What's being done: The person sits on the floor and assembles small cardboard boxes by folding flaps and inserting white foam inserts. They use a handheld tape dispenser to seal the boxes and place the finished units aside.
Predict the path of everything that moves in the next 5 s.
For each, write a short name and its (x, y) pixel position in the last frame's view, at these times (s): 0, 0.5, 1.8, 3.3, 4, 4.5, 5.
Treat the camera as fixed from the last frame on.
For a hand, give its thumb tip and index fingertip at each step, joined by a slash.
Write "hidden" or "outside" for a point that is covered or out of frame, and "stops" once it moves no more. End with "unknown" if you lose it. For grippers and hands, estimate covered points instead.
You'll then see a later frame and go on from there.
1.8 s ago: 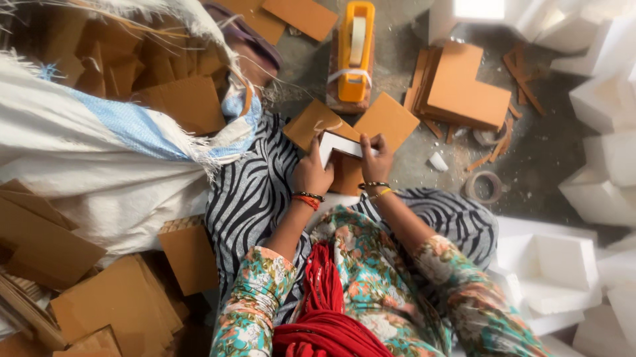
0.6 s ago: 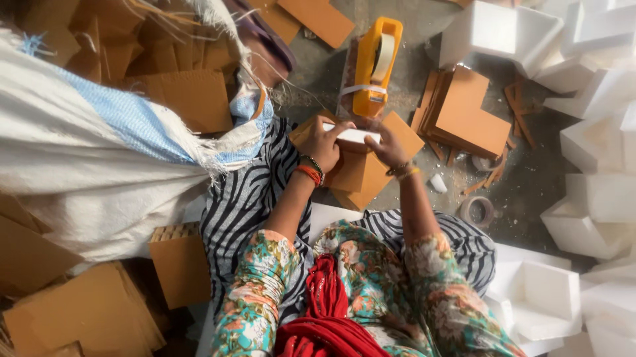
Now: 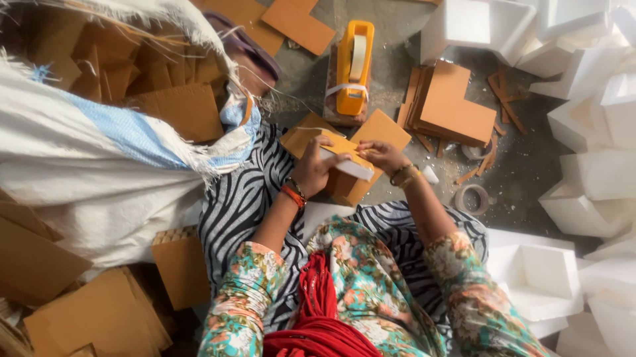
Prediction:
white foam corner with cardboard covering: (344, 162) (333, 150) (345, 144) (335, 144) (340, 144) (343, 159) (355, 172)
left hand: (327, 162)/(350, 153) (292, 152)/(287, 138) (337, 144)/(348, 124) (333, 136)/(334, 123) (337, 135)/(344, 124) (338, 158)/(355, 154) (340, 159)/(328, 129)
right hand: (364, 153)/(360, 147) (357, 149)/(362, 129) (353, 134)/(355, 121) (351, 80)/(360, 87) (348, 137)/(352, 119) (362, 143)/(358, 135) (389, 156)/(385, 144)

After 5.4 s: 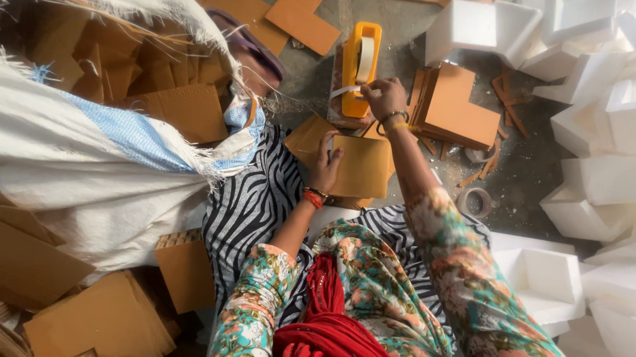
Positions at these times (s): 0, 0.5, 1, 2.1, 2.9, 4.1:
white foam corner piece: (462, 29) (462, 29) (462, 29) (449, 25) (379, 158) (360, 167)
left hand: (339, 150)/(335, 134) (352, 149)/(342, 134) (362, 163)/(347, 132) (349, 179)/(341, 193) (335, 161)/(330, 168) (340, 164)/(339, 132)
right hand: (362, 86)/(368, 89) (358, 145)/(365, 135) (375, 101)/(366, 110) (459, 55)/(461, 47) (405, 155)/(398, 140) (409, 122)/(440, 93)

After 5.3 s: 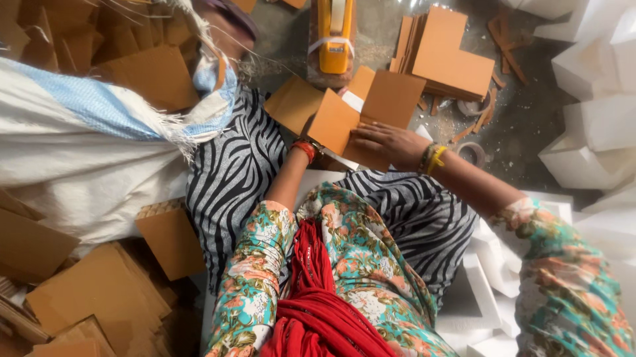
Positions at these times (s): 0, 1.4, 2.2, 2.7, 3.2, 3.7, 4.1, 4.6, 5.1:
white foam corner piece: (348, 114) (349, 135) (322, 104) (326, 99) (332, 101) (300, 80) (319, 98) (321, 94) (326, 96)
orange L-shaped cardboard sheet: (366, 124) (347, 154) (323, 136) (325, 132) (329, 129) (308, 104) (312, 132) (315, 130) (319, 132)
tan creased L-shaped cardboard sheet: (303, 107) (362, 94) hidden hidden hidden hidden hidden hidden hidden
left hand: (327, 144)/(320, 125) (326, 146)/(322, 109) (322, 108)/(319, 93) (317, 109)/(319, 86) (309, 110)/(326, 90) (272, 112)/(264, 91) (317, 106)/(316, 84) (315, 104)/(323, 84) (312, 104)/(330, 85)
right hand: (377, 145)/(352, 131) (421, 82)/(401, 92) (341, 33)/(346, 44) (343, 115)/(356, 111) (350, 78)/(336, 91) (342, 105)/(347, 86) (330, 110)/(330, 92) (340, 83)/(338, 89) (334, 92)/(330, 80)

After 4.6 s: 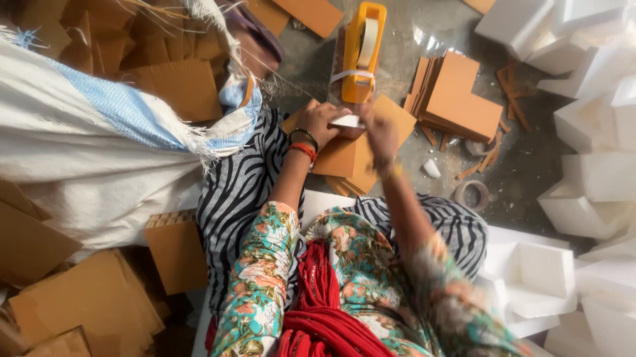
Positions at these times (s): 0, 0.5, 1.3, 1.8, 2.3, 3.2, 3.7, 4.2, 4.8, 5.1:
white foam corner piece: (345, 122) (349, 124) (336, 103) (346, 121) (346, 122) (357, 167) (363, 160) (352, 154) (362, 156) (363, 151)
orange L-shaped cardboard sheet: (336, 156) (339, 157) (336, 131) (338, 153) (335, 156) (344, 183) hidden hidden hidden hidden
tan creased L-shaped cardboard sheet: hidden hidden hidden hidden hidden (354, 144) (371, 163) (361, 159) (371, 160) (372, 155)
left hand: (337, 130)/(348, 113) (334, 130)/(354, 114) (324, 122)/(314, 109) (345, 123)/(345, 108) (345, 124)/(346, 109) (348, 161)/(366, 159) (351, 143)/(343, 116) (347, 139)/(345, 124) (361, 142)/(349, 123) (370, 143)/(355, 115)
right hand: (363, 114)/(359, 118) (356, 121)/(353, 109) (368, 132)/(371, 116) (371, 105)/(366, 96) (361, 136)/(358, 142) (372, 142)/(367, 133) (399, 150)/(397, 139) (372, 110)/(376, 108) (369, 105)/(376, 114) (367, 94)/(364, 100)

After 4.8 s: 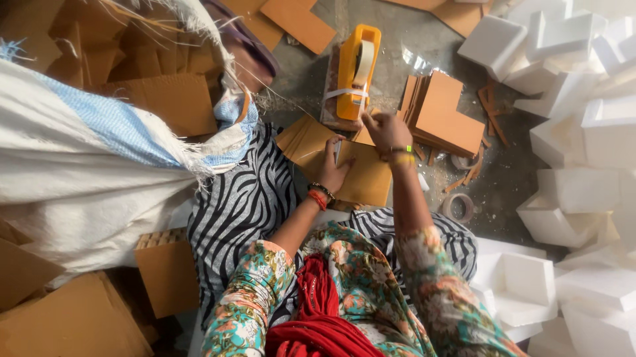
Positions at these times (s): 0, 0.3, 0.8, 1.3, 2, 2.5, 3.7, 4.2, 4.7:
white foam corner piece: (356, 172) (357, 167) (373, 233) hidden hidden hidden hidden hidden hidden
tan creased L-shaped cardboard sheet: (365, 176) (366, 171) (385, 250) hidden hidden hidden hidden hidden hidden
white foam corner piece: hidden hidden hidden hidden outside outside (465, 197) (461, 204) (492, 227)
white foam corner piece: hidden hidden hidden hidden hidden hidden (432, 160) (406, 153) (426, 94)
left hand: (354, 158)/(343, 139) (364, 159)/(349, 132) (362, 269)/(379, 237) (290, 173)/(291, 167) (488, 354)/(524, 333) outside/(502, 336) (447, 188)/(432, 170) (374, 177)/(355, 153) (451, 207)/(452, 205)
right hand: (362, 121)/(369, 130) (360, 110)/(357, 116) (384, 201)/(377, 181) outside outside (582, 348)/(572, 343) outside outside outside

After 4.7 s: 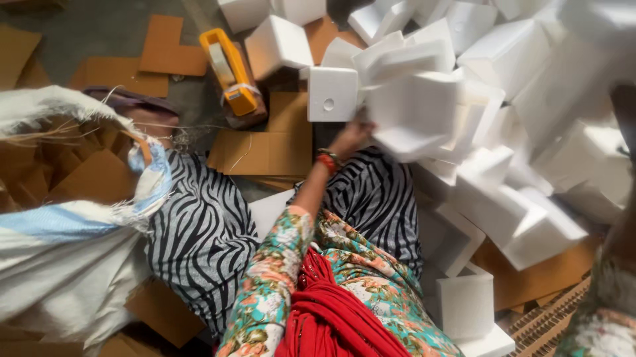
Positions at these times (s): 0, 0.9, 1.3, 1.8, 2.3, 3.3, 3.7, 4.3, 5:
orange L-shaped cardboard sheet: (323, 38) (323, 38) (323, 38) (323, 38) (323, 38) (323, 38) (321, 37) (271, 9) (237, 146)
white foam corner piece: hidden (328, 93) (279, 142) (277, 141) (284, 144) (290, 146) (290, 146) (291, 145) (287, 122)
left hand: (366, 120)/(372, 118) (240, 158)/(221, 144) (255, 163)/(233, 148) (250, 152)/(228, 140) (267, 152)/(254, 122) (271, 154)/(262, 126) (270, 151)/(261, 125) (273, 148)/(263, 123) (274, 145)/(271, 144)
right hand: (557, 81)/(575, 54) (371, 62)/(371, 45) (283, 123)/(265, 104) (281, 123)/(263, 105) (310, 25)/(303, 21) (347, 30)/(345, 17) (348, 57)/(332, 31) (338, 41)/outside (287, 164)/(269, 149)

